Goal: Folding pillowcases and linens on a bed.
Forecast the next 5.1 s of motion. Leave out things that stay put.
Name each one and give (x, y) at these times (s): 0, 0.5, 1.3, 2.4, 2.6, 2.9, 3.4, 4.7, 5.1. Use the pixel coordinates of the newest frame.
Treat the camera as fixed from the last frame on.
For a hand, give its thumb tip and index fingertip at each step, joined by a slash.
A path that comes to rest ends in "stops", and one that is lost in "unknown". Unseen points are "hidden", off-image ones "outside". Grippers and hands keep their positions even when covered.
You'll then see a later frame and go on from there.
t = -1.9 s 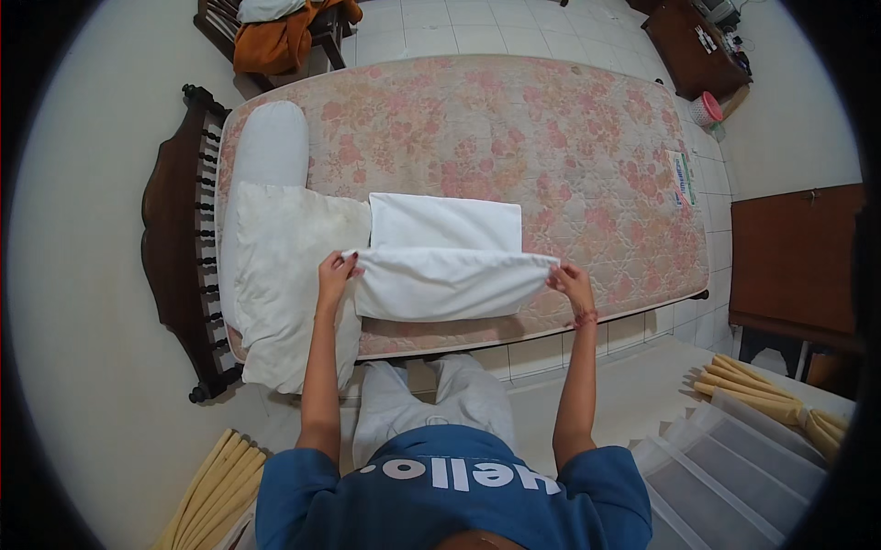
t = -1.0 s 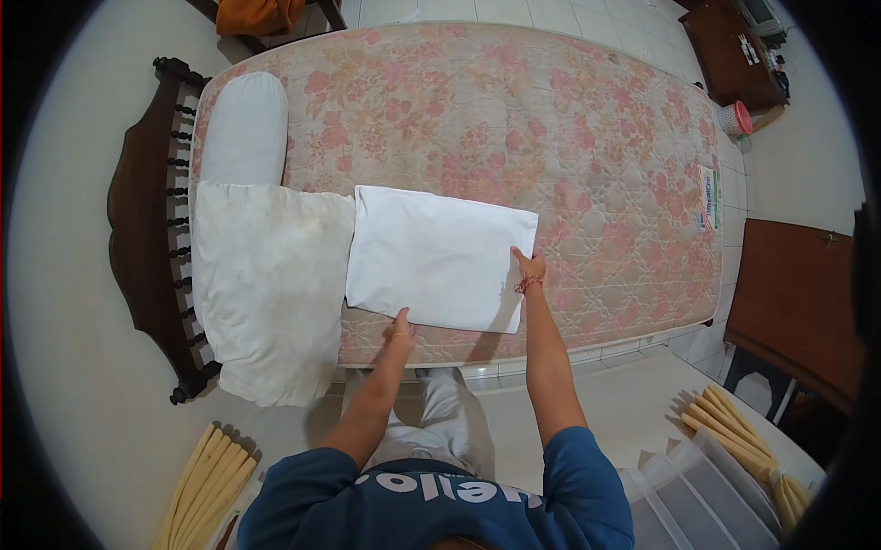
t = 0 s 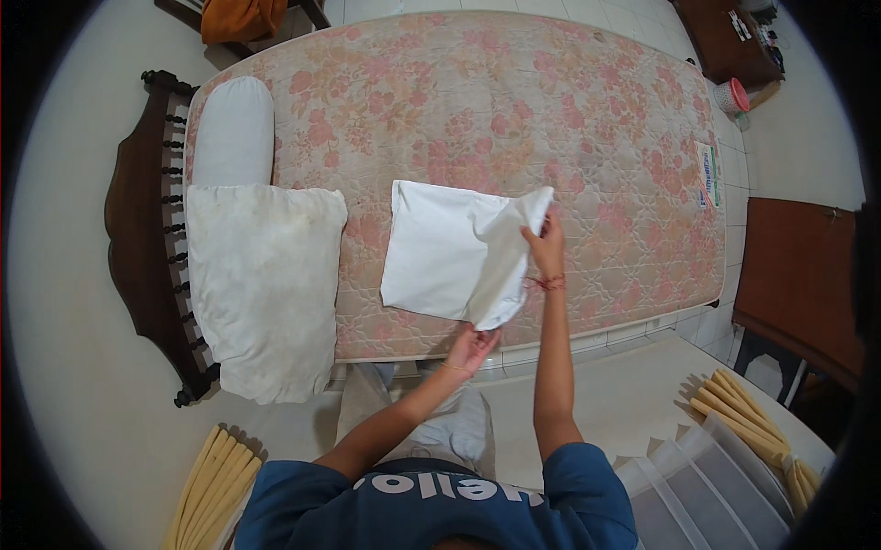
white pillowcase: (461, 254) (429, 249) (434, 248) (399, 260) (383, 280) (382, 332) (454, 350) (696, 316) (734, 297)
left hand: (478, 324)/(483, 321) (379, 301)/(386, 310) (388, 290)/(378, 293) (386, 283)/(345, 255) (366, 304)/(344, 250) (300, 348)/(294, 295) (345, 365)/(352, 321) (642, 295)/(643, 267) (693, 283)/(693, 263)
right hand: (521, 226)/(536, 212) (416, 231)/(421, 218) (447, 287)/(478, 272) (442, 298)/(413, 297) (468, 291)/(419, 284) (473, 307)/(426, 299) (534, 352)/(524, 330) (739, 327)/(746, 298) (764, 298)/(763, 283)

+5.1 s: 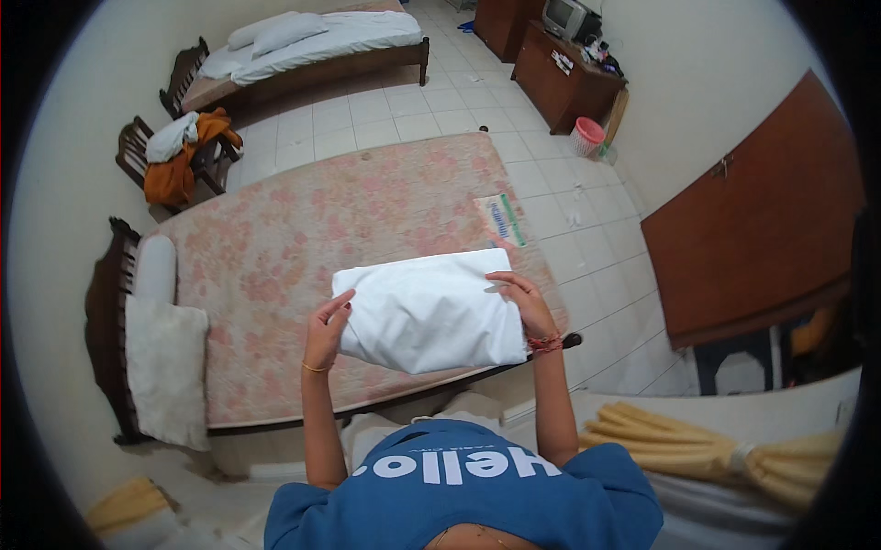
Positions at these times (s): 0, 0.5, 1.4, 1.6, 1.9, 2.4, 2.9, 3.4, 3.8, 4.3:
white pillowcase: (429, 311) (498, 296) (592, 278) (599, 270) (612, 265) (642, 241) (660, 221) (642, 171) (608, 108) (560, 66)
left hand: (347, 309)/(351, 295) (419, 293)/(420, 279) (539, 293)/(525, 274) (550, 277)/(538, 260) (562, 267)/(553, 250) (611, 251)/(602, 234) (641, 225)/(630, 213) (619, 172)/(608, 159) (585, 106)/(572, 95) (547, 68)/(527, 60)
right hand: (501, 295)/(488, 281) (559, 288)/(548, 270) (635, 266)/(622, 250) (643, 266)/(632, 251) (653, 265)/(642, 249) (670, 232)/(659, 220) (678, 213)/(668, 203) (661, 165)/(651, 156) (631, 109)/(621, 99) (579, 62)/(568, 56)

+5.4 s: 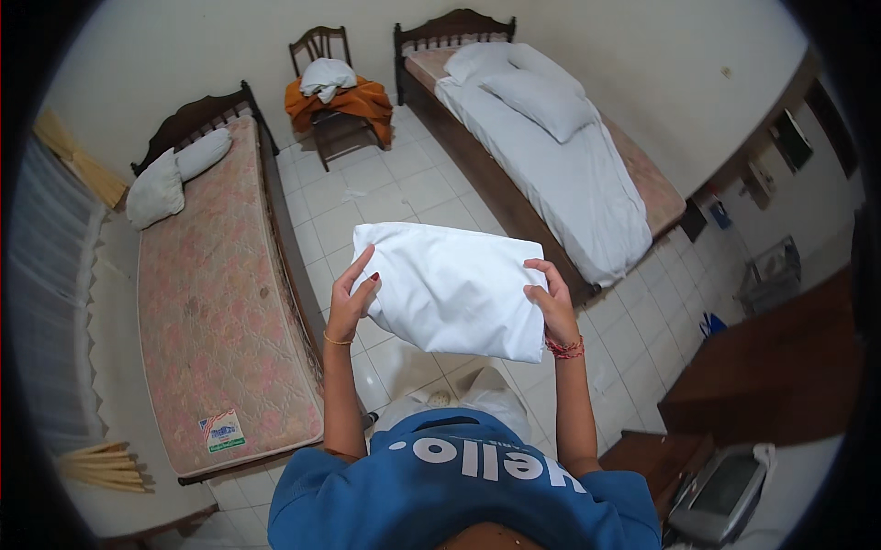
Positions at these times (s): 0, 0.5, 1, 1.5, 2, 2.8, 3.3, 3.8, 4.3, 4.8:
white pillowcase: (450, 290) (461, 160) (444, 98) (417, 56) (394, 36) (343, 39) (331, 51) (326, 82) (325, 82) (320, 71)
left hand: (375, 279)/(371, 249) (396, 181)/(381, 165) (396, 121)/(381, 115) (379, 74)/(366, 72) (372, 52)/(358, 52) (327, 59)/(319, 61) (330, 73)/(319, 76) (333, 99)/(323, 104) (343, 109)/(337, 112) (355, 74)/(349, 78)
right hand: (527, 290)/(524, 266) (513, 156)/(500, 135) (481, 91)/(467, 81) (447, 50)/(433, 44) (412, 30)/(400, 28) (355, 31)/(344, 30) (332, 44)/(322, 46) (323, 80)/(315, 83) (330, 73)/(321, 73) (345, 56)/(336, 58)

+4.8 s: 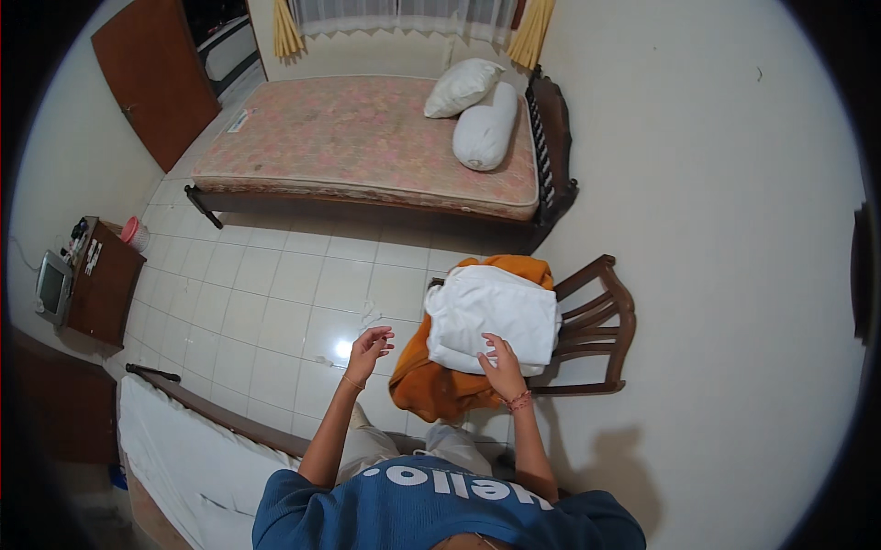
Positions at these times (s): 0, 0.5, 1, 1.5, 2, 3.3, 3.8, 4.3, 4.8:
left hand: (382, 341)/(388, 331) (277, 341)/(283, 332) (215, 328)/(219, 320) (176, 249)/(181, 243) (149, 221)/(154, 216) (171, 133)/(176, 132) (203, 111)/(211, 106) (196, 109)/(201, 107) (192, 97)/(194, 96)
right hand: (479, 356)/(484, 335) (340, 357)/(342, 338) (236, 296)/(236, 282) (194, 210)/(196, 203) (165, 197)/(167, 193) (182, 129)/(185, 125) (183, 122)/(187, 121) (167, 130)/(170, 131) (173, 118)/(175, 118)

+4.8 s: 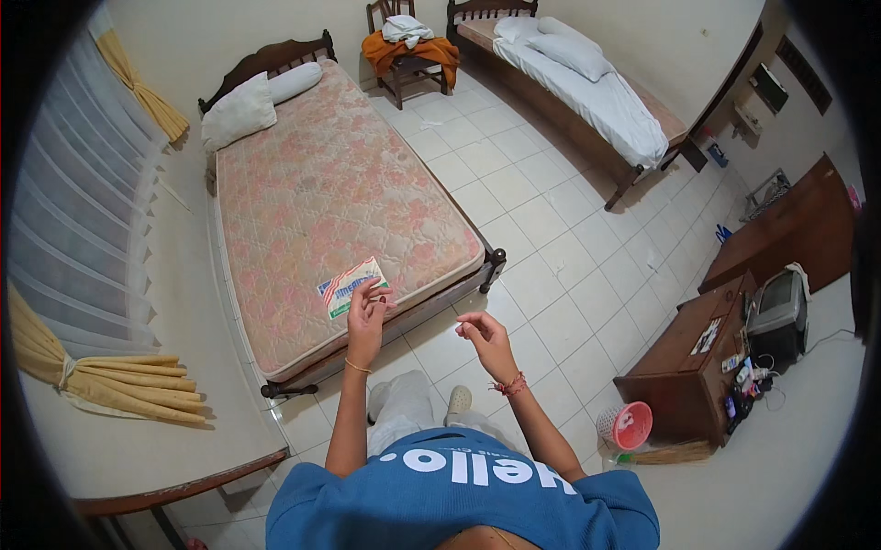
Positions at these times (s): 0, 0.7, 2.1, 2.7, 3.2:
left hand: (382, 300)/(378, 277) (303, 358)/(310, 344) (196, 337)/(202, 323) (195, 285)/(202, 277) (187, 221)/(194, 214)
right hand: (466, 324)/(459, 321) (340, 376)/(337, 370) (278, 384)/(280, 377) (233, 308)/(231, 306) (210, 218)/(210, 218)

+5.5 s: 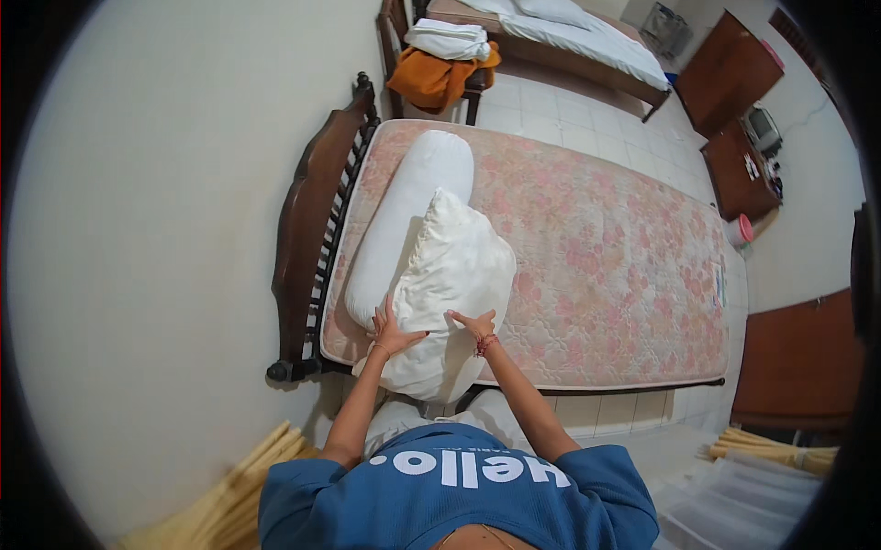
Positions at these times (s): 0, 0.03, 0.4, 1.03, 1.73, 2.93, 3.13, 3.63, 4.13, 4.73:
off-white rectangular pillow: (447, 293) (450, 293) (449, 296) (457, 297) (571, 285) (575, 296) stops
white cylindrical bolster: (406, 224) (406, 224) (406, 224) (406, 224) (406, 224) (410, 228) (425, 223) (404, 231) (442, 223) (494, 230)
left hand: (425, 334)/(385, 297) (428, 336)/(386, 298) (425, 333)/(385, 299) (437, 329)/(408, 300) (540, 304)/(518, 285) (373, 305)/(358, 305) (384, 307)/(363, 316) (387, 301)/(376, 310) (425, 231)/(416, 245) (477, 226)/(469, 229)
right hand: (452, 313)/(495, 313) (453, 315)/(498, 318) (451, 320)/(491, 324) (477, 320)/(475, 327) (581, 297)/(578, 303) (408, 298)/(422, 294) (412, 299)/(438, 300) (417, 296)/(422, 310) (498, 249)/(490, 254) (494, 261)/(537, 236)

